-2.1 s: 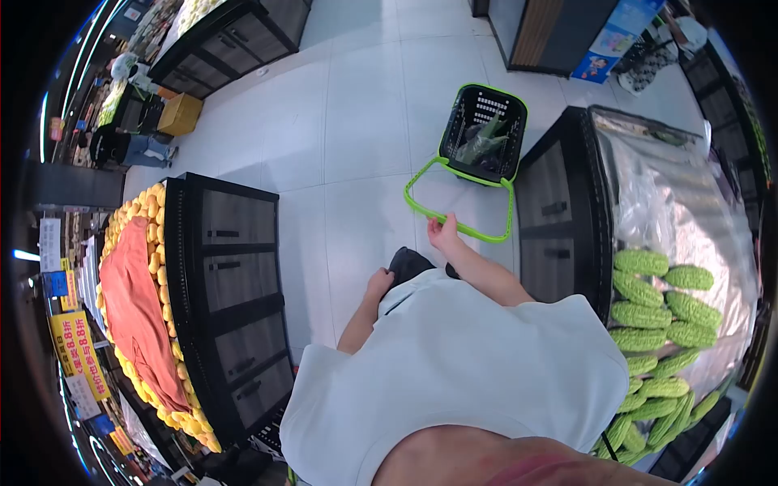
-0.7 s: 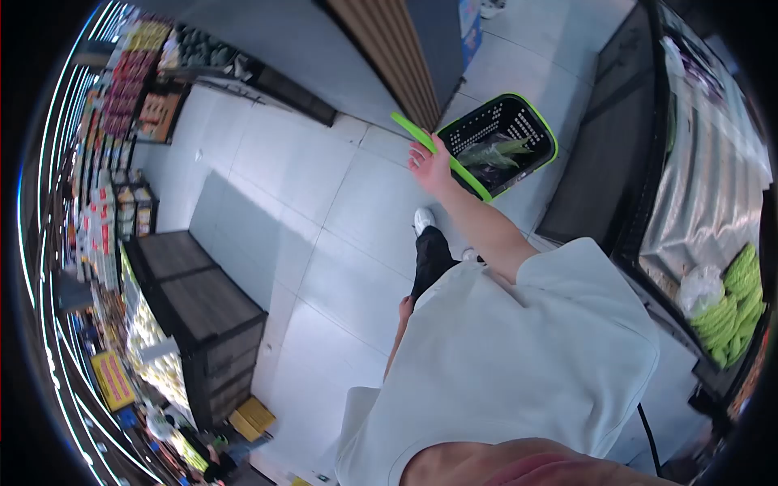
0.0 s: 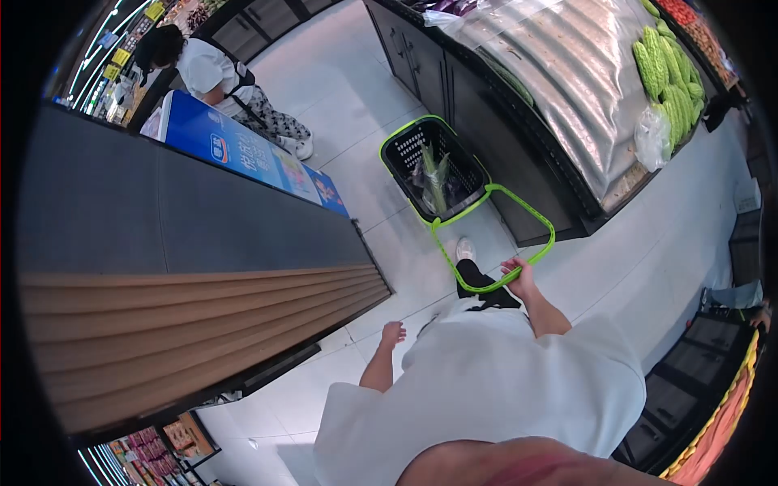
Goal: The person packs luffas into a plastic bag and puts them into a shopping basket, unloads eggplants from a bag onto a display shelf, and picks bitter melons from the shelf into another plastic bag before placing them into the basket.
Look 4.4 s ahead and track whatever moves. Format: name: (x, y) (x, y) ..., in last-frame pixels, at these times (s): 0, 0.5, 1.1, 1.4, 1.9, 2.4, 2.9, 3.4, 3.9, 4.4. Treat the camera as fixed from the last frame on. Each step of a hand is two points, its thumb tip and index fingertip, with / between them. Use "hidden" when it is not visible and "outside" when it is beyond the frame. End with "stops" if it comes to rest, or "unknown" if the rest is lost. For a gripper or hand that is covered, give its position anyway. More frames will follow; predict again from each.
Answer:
black shopping basket with green handle: (435, 170) (413, 124) (365, 67) (355, 46) (348, 26) (350, 5) outside outside outside outside
left hand: (401, 322)/(403, 323) (418, 214)/(419, 218) (360, 116)/(363, 120) (331, 82)/(334, 86) (324, 41)/(317, 50) (315, 14)/(309, 18) (296, 4)/(300, 7) (309, 18)/(309, 21) outside outside
right hand: (511, 255)/(504, 261) (481, 180)/(476, 188) (383, 94)/(382, 103) (370, 60)/(369, 56) (333, 46)/(342, 51) (318, 15)/(324, 18) outside outside outside outside

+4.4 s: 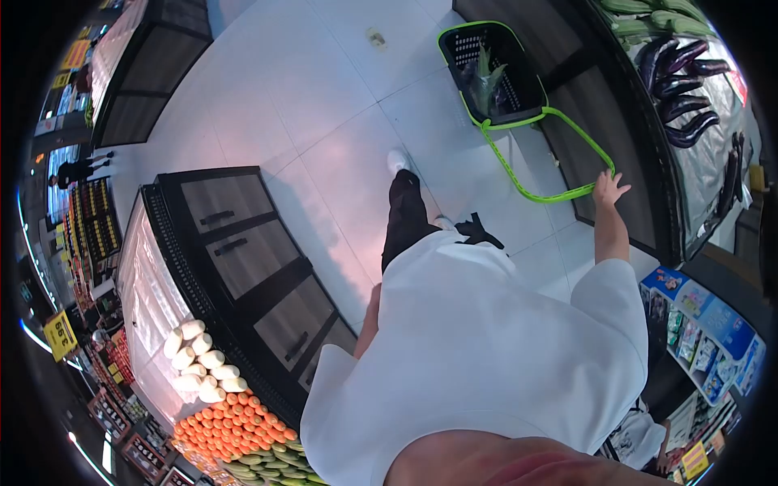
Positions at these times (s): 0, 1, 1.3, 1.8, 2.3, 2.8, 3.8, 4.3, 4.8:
clear plastic bag: (485, 87) (485, 87) (481, 96) (482, 92) (505, 62) (497, 7) outside outside outside
left hand: (383, 282)/(381, 279) (424, 69)/(406, 64) (424, 78)/(415, 65) (417, 70)/(408, 62) (432, 35)/(427, 37) outside unknown
right hand: (601, 181)/(603, 176) (499, 83)/(497, 87) (480, 72)/(486, 68) (486, 73)/(487, 75) (499, 5)/(505, 8) outside unknown

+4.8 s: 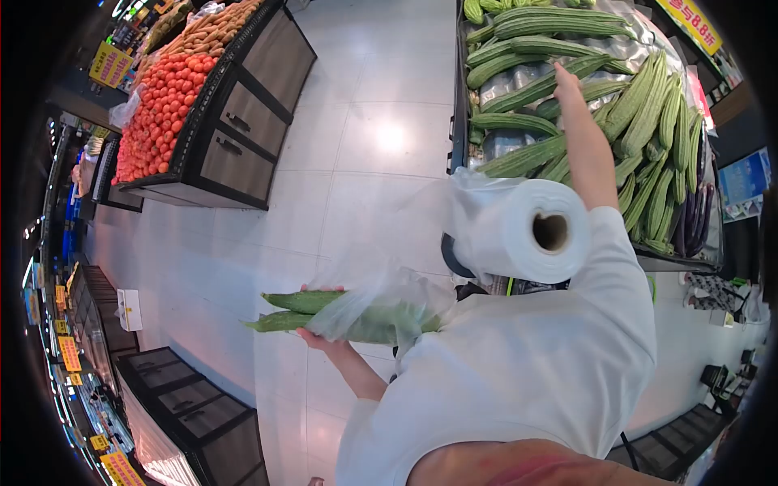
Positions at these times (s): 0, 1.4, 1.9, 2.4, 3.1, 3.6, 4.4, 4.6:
clear plastic bag: (377, 311) (352, 103) (347, 57) (376, 41) (377, 26) (378, 23) (399, 35) (393, 35)
long green luffa: (334, 304) (395, 96) (404, 74) (501, 45) (537, 90) (553, 85) stops
long green luffa: (334, 326) (381, 91) (397, 54) (383, 45) (386, 31) (417, 44) (468, 53) (489, 42)
left hand: (293, 331)/(303, 287) (387, 69)/(402, 86) (402, 42)/(404, 57) (407, 26)/(404, 37) (398, 18)/(399, 27) (426, 17)/(431, 35) (406, 41)/(397, 53) (403, 29)/(392, 41)
right hand: (556, 60)/(562, 71) (397, 75)/(394, 85) (392, 52)/(419, 65) (520, 17)/(542, 33) (567, 60)/(585, 68) (399, 38)/(436, 45) (453, 32)/(474, 39) (491, 14)/(508, 24)

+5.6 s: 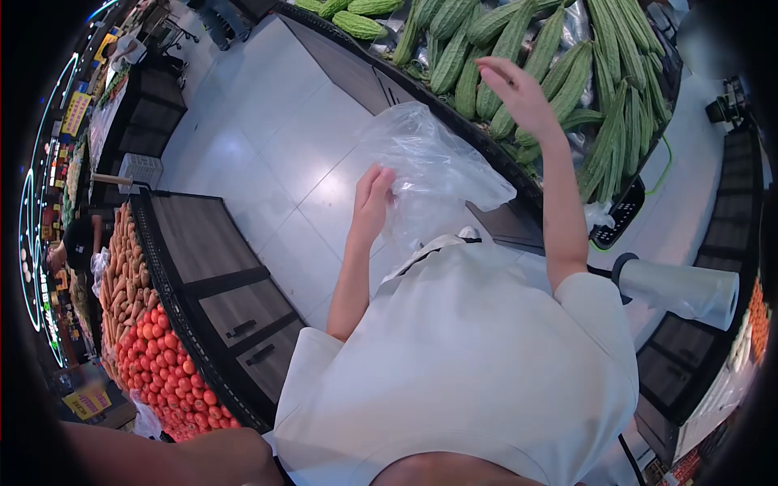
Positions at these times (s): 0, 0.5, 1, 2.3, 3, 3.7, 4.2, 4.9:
clear plastic bag: (432, 170) (481, 200) (486, 212) (557, 238) (562, 70) (579, 22) stops
left hand: (385, 169)/(394, 181) (444, 175)/(437, 178) (460, 194)/(463, 173) (531, 243)/(532, 203) (540, 73)/(537, 70) (550, 75)/(547, 76) (526, 308)/(518, 313) (587, 298)/(581, 298)
right hand: (486, 75)/(486, 61) (556, 180)/(550, 171) (489, 208)/(483, 202) (566, 242)/(559, 231) (534, 310)/(534, 308) (516, 363)/(512, 362) (573, 364)/(570, 362) (641, 329)/(637, 329)

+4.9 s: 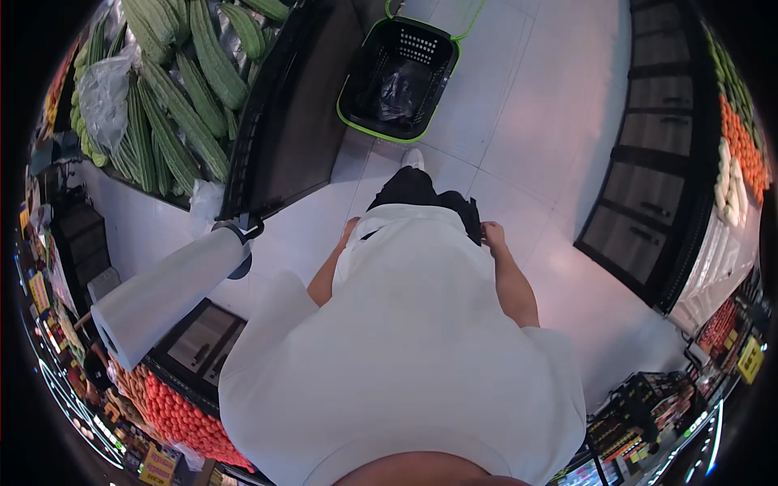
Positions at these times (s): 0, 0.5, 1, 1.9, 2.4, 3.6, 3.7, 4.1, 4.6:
clear plastic bag: (400, 92) (400, 92) (395, 99) (418, 53) (433, 4) outside outside outside outside
purple eggplant: hidden hidden hidden (413, 66) outside outside outside outside outside
left hand: (362, 220)/(363, 220) (405, 248)/(409, 249) (421, 198)/(426, 201) (411, 213)/(417, 214) outside outside outside outside outside
right hand: (481, 222)/(478, 223) (456, 109)/(457, 110) (406, 115)/(406, 115) (414, 57)/(410, 56) outside outside outside outside unknown

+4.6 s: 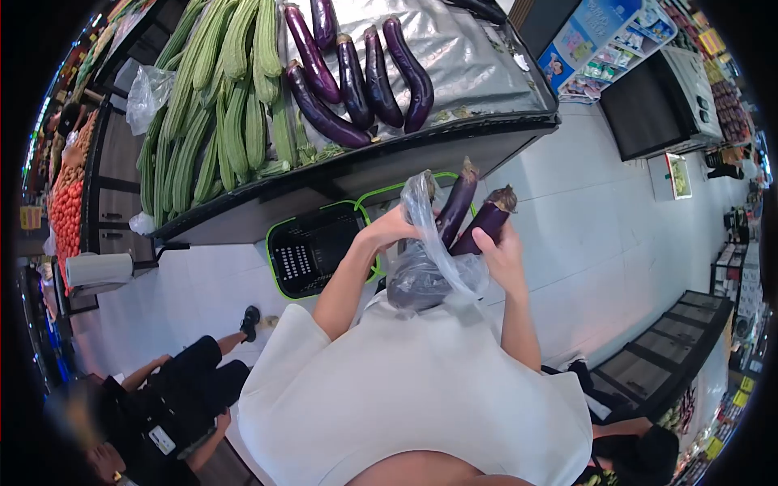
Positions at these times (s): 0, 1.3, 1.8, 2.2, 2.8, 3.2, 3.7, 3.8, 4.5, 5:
clear plastic bag: (433, 258) (474, 182) (444, 195) (431, 198) (412, 216) (408, 210) (455, 182) (453, 180) (441, 200) (447, 204)
purple eggplant: (481, 231) (497, 125) (458, 102) (482, 69) (439, 68) stops
dark purple eggplant: (452, 213) (456, 139) (411, 165) (419, 172) (396, 188) (408, 172) (524, 116) (518, 120) (475, 68) (473, 67)
dark purple eggplant: (416, 261) (467, 197) (455, 214) (422, 216) (404, 242) (408, 230) (425, 209) (429, 210) (430, 225) (443, 227)
left hand: (428, 237)/(434, 211) (468, 187)/(454, 162) (440, 198)/(418, 183) (431, 207)/(414, 193) (410, 218)/(388, 201) (418, 203)/(397, 182) (437, 177)/(428, 175) (427, 165)/(427, 169) (411, 196)/(418, 184) (417, 188)/(419, 170)
right hand: (477, 231)/(483, 215) (508, 109)/(499, 105) (455, 72)/(440, 76) (499, 16)/(466, 16) (421, 43)/(441, 34) (418, 186)/(406, 166) (547, 94)/(528, 82) (533, 99)/(517, 93) (460, 52)/(463, 53) (445, 86)/(439, 93)

